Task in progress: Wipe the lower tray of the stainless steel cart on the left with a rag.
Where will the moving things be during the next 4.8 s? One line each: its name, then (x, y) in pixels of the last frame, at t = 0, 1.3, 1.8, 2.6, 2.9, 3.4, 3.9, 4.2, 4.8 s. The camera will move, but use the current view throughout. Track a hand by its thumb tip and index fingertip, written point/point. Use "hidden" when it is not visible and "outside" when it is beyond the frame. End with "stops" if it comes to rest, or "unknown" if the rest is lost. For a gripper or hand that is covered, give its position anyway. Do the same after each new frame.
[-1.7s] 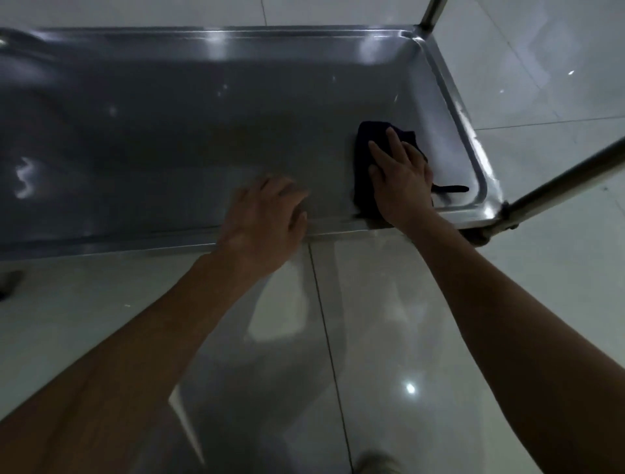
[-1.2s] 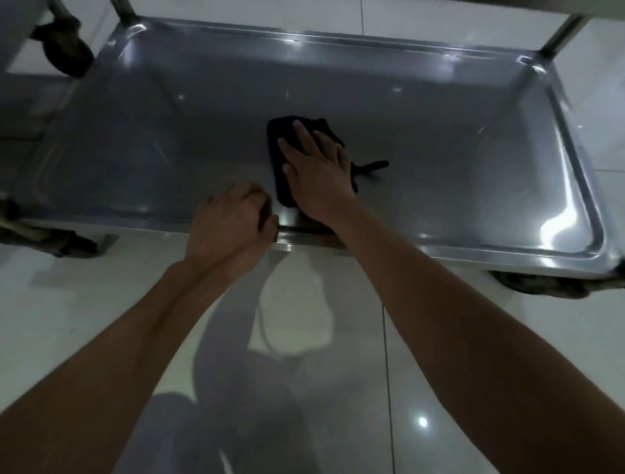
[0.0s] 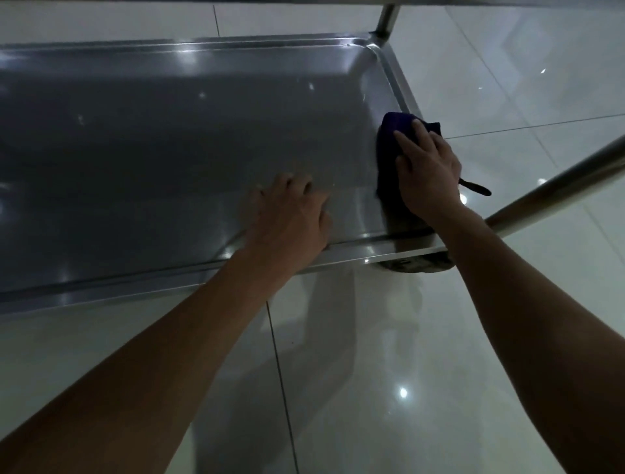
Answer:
dark purple rag: (412, 161) (217, 148) (399, 124) (425, 212) (404, 212) (258, 228) (161, 237) (262, 220) (420, 187)
left hand: (325, 212)/(321, 198) (190, 216)/(194, 200) (348, 204)/(339, 197) (331, 229)/(330, 199) (297, 269)/(281, 230) (151, 289)/(137, 250) (108, 301)/(107, 269) (188, 271)/(180, 242) (316, 221)/(301, 208)
right hand: (402, 156)/(397, 133) (198, 143)/(189, 120) (390, 118)/(388, 101) (414, 212)/(407, 186) (390, 213)/(384, 185) (234, 236)/(229, 202) (142, 247)/(129, 214) (251, 223)/(240, 194) (409, 183)/(403, 158)

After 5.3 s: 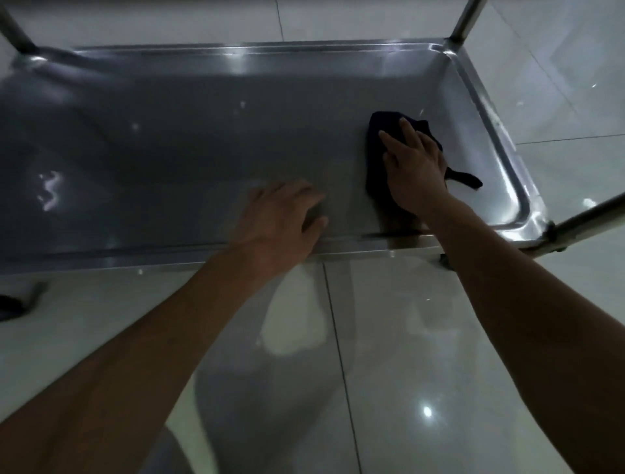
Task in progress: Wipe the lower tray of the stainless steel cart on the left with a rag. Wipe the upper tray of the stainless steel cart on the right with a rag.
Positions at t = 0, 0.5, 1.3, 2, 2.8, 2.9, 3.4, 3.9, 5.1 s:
dark purple rag: (402, 160) (289, 182) (151, 227) (206, 177) (128, 227) (100, 238) outside hidden hidden
left hand: (324, 216)/(318, 194) (220, 265)/(210, 220) (37, 295)/(46, 259) (132, 229)/(135, 227) outside/(6, 277) outside unknown
right hand: (386, 154)/(381, 132) (270, 181)/(262, 157) (116, 237)/(130, 204) (186, 173)/(184, 148) (84, 251)/(104, 207) (67, 267)/(75, 220) unknown

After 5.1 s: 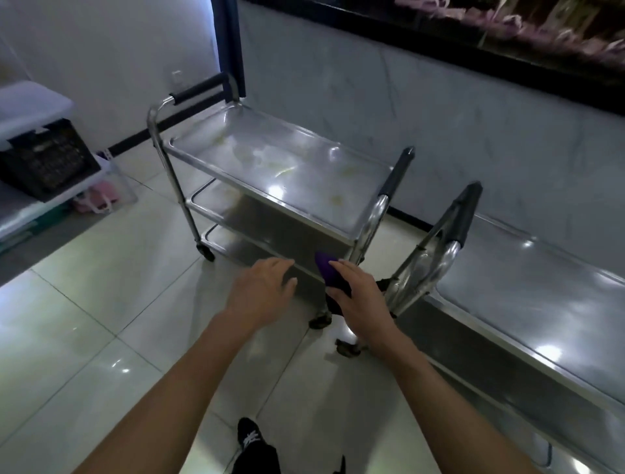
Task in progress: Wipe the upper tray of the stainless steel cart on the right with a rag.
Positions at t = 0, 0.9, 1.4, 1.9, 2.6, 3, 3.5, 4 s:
dark purple rag: (335, 281) (314, 171) (309, 153) (300, 136) (276, 119) (247, 107) (240, 109) (246, 115)
left hand: (294, 277)/(292, 257) (281, 165)/(281, 158) (285, 147)/(286, 145) (280, 135)/(283, 133) (257, 117)/(258, 116) (231, 107)/(233, 105) (219, 107)/(222, 111) (222, 115)/(225, 114)
right hand: (330, 288)/(330, 262) (310, 172)/(312, 160) (304, 153)/(309, 145) (296, 136)/(303, 131) (272, 119)/(278, 114) (242, 105)/(249, 102) (234, 105)/(238, 101) (238, 113)/(243, 109)

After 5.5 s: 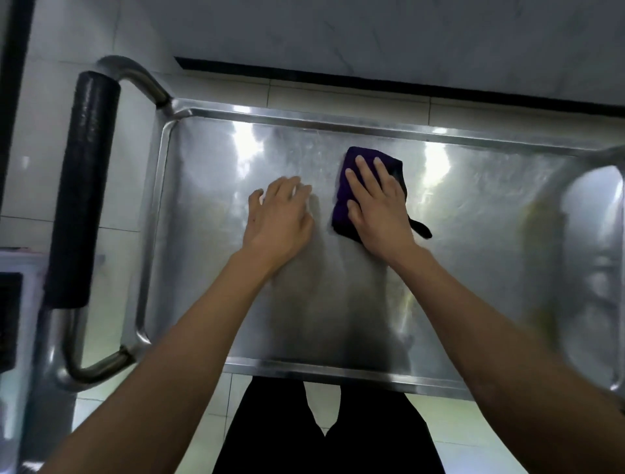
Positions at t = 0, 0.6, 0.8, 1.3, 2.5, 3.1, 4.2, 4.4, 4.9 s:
dark purple rag: (369, 193) (225, 189) (190, 186) (210, 194) (389, 253) (251, 230) (283, 253) (349, 268) (400, 302)
left hand: (304, 211)/(305, 187) (168, 223)/(162, 201) (150, 223)/(147, 196) (173, 227)/(172, 203) (329, 254)/(329, 233) (183, 252)/(178, 229) (230, 269)/(232, 250) (291, 283)/(293, 265) (341, 310)/(341, 289)
right hand: (353, 200)/(353, 169) (206, 200)/(203, 173) (170, 195)/(165, 168) (193, 202)/(189, 174) (373, 259)/(372, 229) (233, 242)/(229, 212) (268, 262)/(263, 234) (334, 274)/(331, 245) (386, 307)/(383, 276)

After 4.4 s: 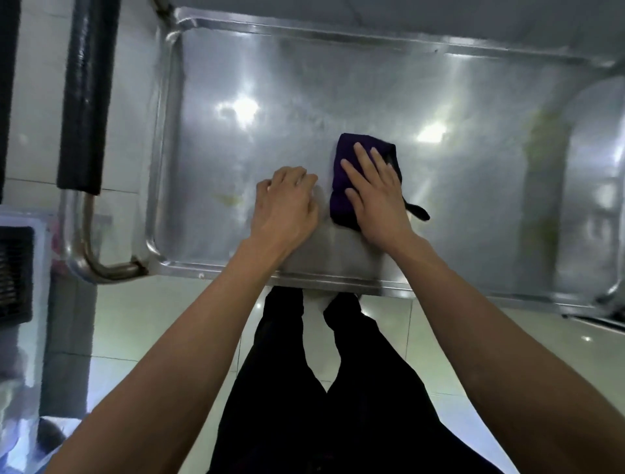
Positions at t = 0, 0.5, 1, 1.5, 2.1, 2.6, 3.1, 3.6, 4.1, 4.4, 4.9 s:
dark purple rag: (366, 183) (417, 215) (342, 199) (213, 184) (208, 201) (361, 229) (402, 252) (309, 237) (200, 218) (183, 214) (292, 197)
left hand: (310, 195)/(310, 182) (358, 223)/(357, 206) (283, 210)/(281, 190) (165, 216)/(156, 189) (170, 225)/(166, 192) (314, 233)/(312, 217) (336, 257)/(336, 242) (244, 255)/(241, 232) (154, 237)/(155, 210) (152, 232)/(141, 196) (243, 202)/(243, 188)
right hand: (351, 188)/(347, 160) (402, 221)/(400, 191) (327, 207)/(323, 177) (205, 201)/(189, 164) (199, 213)/(183, 183) (350, 238)/(344, 207) (389, 260)/(386, 228) (295, 250)/(289, 214) (185, 235)/(174, 201) (172, 229)/(159, 193) (284, 208)/(273, 176)

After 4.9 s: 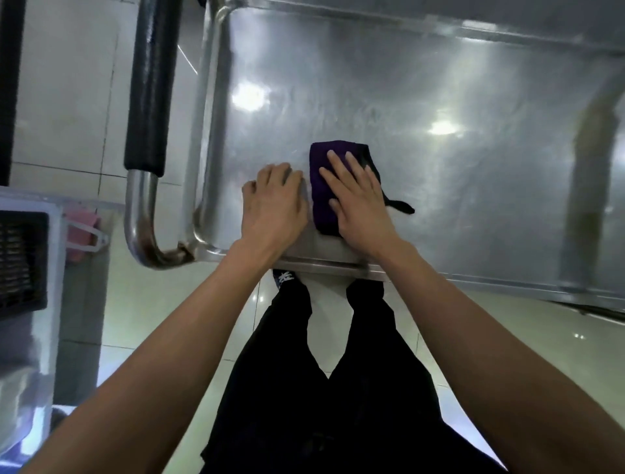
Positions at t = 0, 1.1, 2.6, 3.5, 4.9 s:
dark purple rag: (345, 189) (487, 97) outside (469, 129) outside
left hand: (297, 193)/(295, 178) (441, 114)/(439, 92) (552, 115)/(541, 98) (432, 140)/(426, 129) (546, 198)/(540, 177)
right hand: (336, 200)/(327, 166) (480, 105)/(476, 75) outside (454, 144)/(454, 107) (612, 223)/(624, 192)

